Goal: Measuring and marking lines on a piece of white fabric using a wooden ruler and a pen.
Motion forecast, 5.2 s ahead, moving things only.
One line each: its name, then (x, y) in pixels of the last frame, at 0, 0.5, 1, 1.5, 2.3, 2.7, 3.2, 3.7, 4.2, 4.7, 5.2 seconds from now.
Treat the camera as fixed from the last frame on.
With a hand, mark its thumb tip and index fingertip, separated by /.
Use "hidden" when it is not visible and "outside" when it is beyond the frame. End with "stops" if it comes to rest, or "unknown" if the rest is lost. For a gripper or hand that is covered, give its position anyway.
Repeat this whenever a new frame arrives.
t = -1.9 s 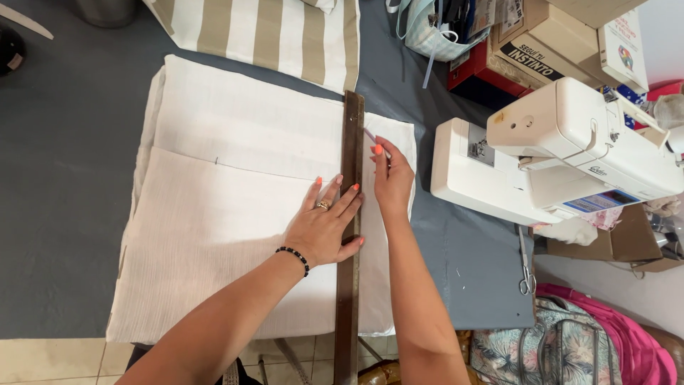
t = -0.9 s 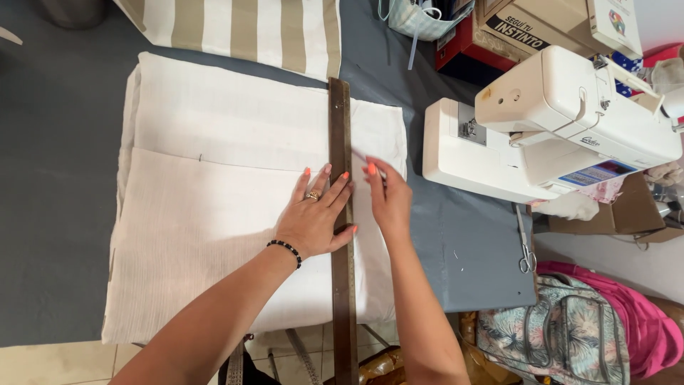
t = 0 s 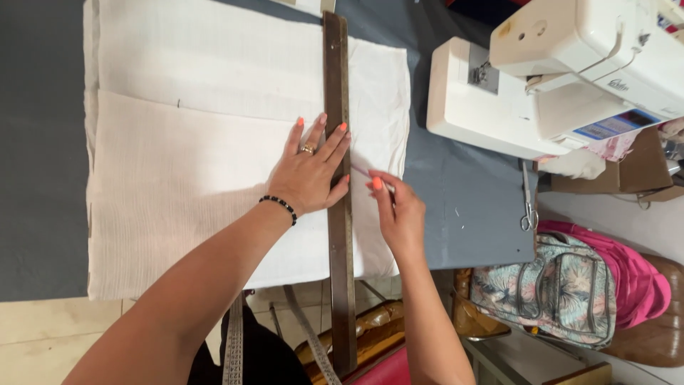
long wooden ruler: (340, 190) (337, 187) (337, 185) (336, 187) (336, 187) (338, 193) (291, 202) (157, 287) (324, 208) (326, 199) (325, 198)
lilac marking pen: (372, 179) (371, 226) (373, 254) (371, 273) (374, 292) (374, 328) (375, 373) outside (343, 341) (342, 325) (340, 323)
left hand: (348, 179)/(348, 136) (348, 183)/(348, 137) (347, 182)/(348, 139) (346, 182)/(347, 139) (347, 181)/(345, 138) (344, 179)/(344, 142) (314, 188)/(318, 164) (210, 306)/(165, 285) (340, 168)/(339, 121) (342, 144)/(340, 106) (339, 144)/(338, 106)
right hand: (378, 181)/(373, 170) (377, 229)/(370, 218) (379, 265)/(374, 253) (377, 286)/(372, 274) (380, 306)/(374, 296) (391, 330)/(383, 331) (362, 360)/(362, 346) outside (333, 333)/(331, 347) (331, 315)/(329, 333) (329, 315)/(327, 331)

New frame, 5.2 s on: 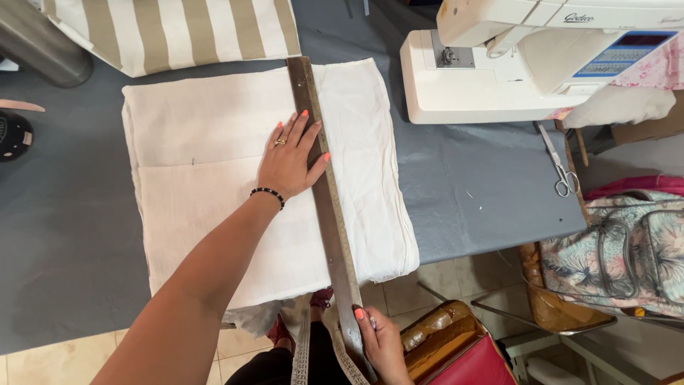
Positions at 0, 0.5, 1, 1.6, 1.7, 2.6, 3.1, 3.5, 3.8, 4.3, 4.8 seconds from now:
long wooden ruler: (327, 205) (327, 203) (328, 198) (327, 197) (327, 196) (328, 197) (324, 192) (325, 195) (325, 192) (326, 193) (330, 187)
lilac marking pen: (371, 320) (372, 317) (376, 316) (378, 314) (380, 313) (347, 109) (319, 78) (324, 111) (327, 116) (344, 175) (365, 232)
right hand: (357, 314)/(360, 329) (359, 311)/(364, 330) (363, 310)/(362, 328) (364, 309)/(365, 327) (365, 309)/(364, 324) (365, 127)/(361, 117) (327, 76)/(324, 73) (326, 108)/(326, 106) (331, 117)/(329, 114) (349, 181)/(346, 176) (370, 239)/(367, 229)

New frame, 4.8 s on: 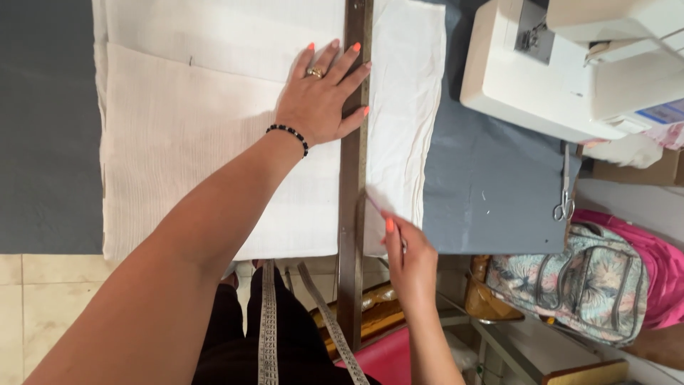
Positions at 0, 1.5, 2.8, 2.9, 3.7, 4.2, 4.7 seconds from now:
long wooden ruler: (353, 152) (345, 153) (345, 142) (339, 145) (197, 336) (239, 330) (330, 254)
lilac marking pen: (385, 217) (377, 264) (421, 313) (424, 312) (365, 321) (397, 316) (478, 257)
left hand: (367, 110)/(366, 66) (360, 109)/(358, 66) (323, 99)/(353, 108) (326, 99)/(345, 110) (176, 335)/(171, 312) (130, 345)/(127, 316) (188, 274)/(187, 231)
right hand: (391, 228)/(385, 213) (383, 279)/(377, 262) (423, 323)/(421, 319) (428, 319)/(426, 310) (354, 346)/(359, 310) (387, 329)/(388, 302) (457, 268)/(462, 232)

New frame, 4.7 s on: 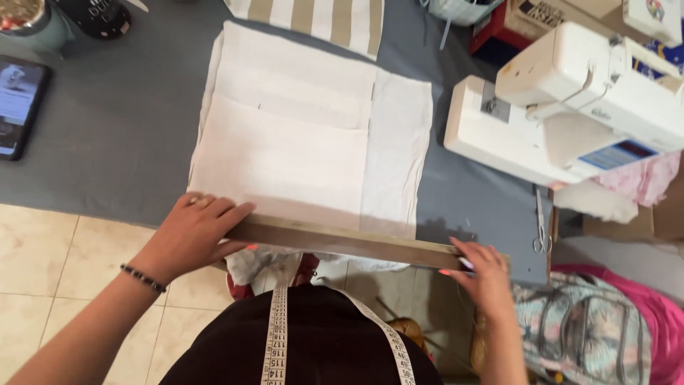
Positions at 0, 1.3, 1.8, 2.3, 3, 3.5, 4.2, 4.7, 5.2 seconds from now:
long wooden ruler: (347, 242) (501, 231) (516, 222) (516, 222) (516, 222) (516, 222) (516, 222) (508, 228) (478, 241)
lilac marking pen: (466, 263) (535, 212) (423, 135) (395, 66) (404, 48) (399, 63) (387, 196) (469, 266) (481, 250)
folded white fabric layers: (312, 144) (312, 144) (312, 152) (309, 150) (307, 145) (320, 113) (324, 115) (326, 115) (330, 120)
left hand: (245, 242)/(252, 209) (424, 273)/(434, 246) (234, 86)/(211, 62) (254, 42)/(231, 39) (247, 17)/outside (280, 45)/(280, 17) (310, 191)/(312, 192) (253, 217)/(255, 210) (222, 199)/(207, 199)
right hand: (450, 275)/(452, 241) (538, 220)/(533, 208) (413, 137)/(413, 122) (377, 79)/(388, 77) (390, 66)/(399, 62) (389, 64)/(398, 50) (365, 200)/(373, 200) (474, 277)/(460, 250) (492, 255)/(484, 247)

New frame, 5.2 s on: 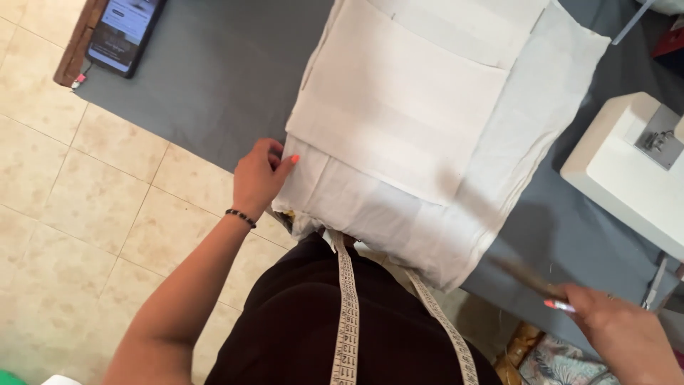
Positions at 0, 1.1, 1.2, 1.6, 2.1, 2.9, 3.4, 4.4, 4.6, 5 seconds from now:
long wooden ruler: (561, 293) (389, 195) (396, 199) (401, 200) (406, 203) (400, 203) (396, 199) (401, 206) stops
lilac marking pen: (561, 306) (420, 212) (471, 232) (491, 249) (487, 250) (484, 250) (485, 250) (521, 232) (412, 173) (308, 138)
left hand: (294, 159)/(280, 154) (266, 144)/(264, 139) (289, 163)/(293, 151) (284, 161)/(287, 144) (277, 160)/(283, 143) (274, 156)/(279, 137) (271, 158)/(276, 141) (358, 229)/(366, 189) (355, 228)/(364, 191) (355, 226)/(358, 196)
right hand: (573, 318)/(566, 303) (396, 218)/(414, 194) (445, 240)/(466, 210) (473, 254)/(485, 231) (467, 254)/(480, 230) (464, 253)/(477, 230) (463, 252)/(476, 230) (514, 213)/(495, 206) (400, 166)/(396, 161) (314, 139)/(309, 132)

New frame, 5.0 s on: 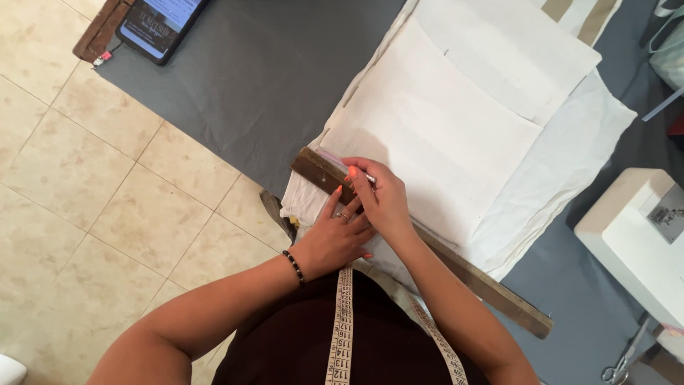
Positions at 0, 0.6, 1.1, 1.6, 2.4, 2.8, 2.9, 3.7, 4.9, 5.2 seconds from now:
long wooden ruler: (423, 244) (421, 241) (421, 242) (421, 242) (419, 240) (426, 245) (426, 247) (409, 236) (419, 246) (424, 253)
lilac marking pen: (347, 168) (340, 164) (349, 170) (366, 183) (392, 202) (403, 203) (413, 202) (494, 277) (409, 212) (345, 175)
right hand: (355, 170)/(348, 160) (346, 168)/(337, 156) (356, 175)/(347, 164) (373, 187)/(364, 178) (404, 204)/(399, 194) (415, 208)/(407, 199) (426, 212)/(422, 198) (521, 283)/(502, 276) (418, 215)/(415, 207) (356, 180)/(348, 171)

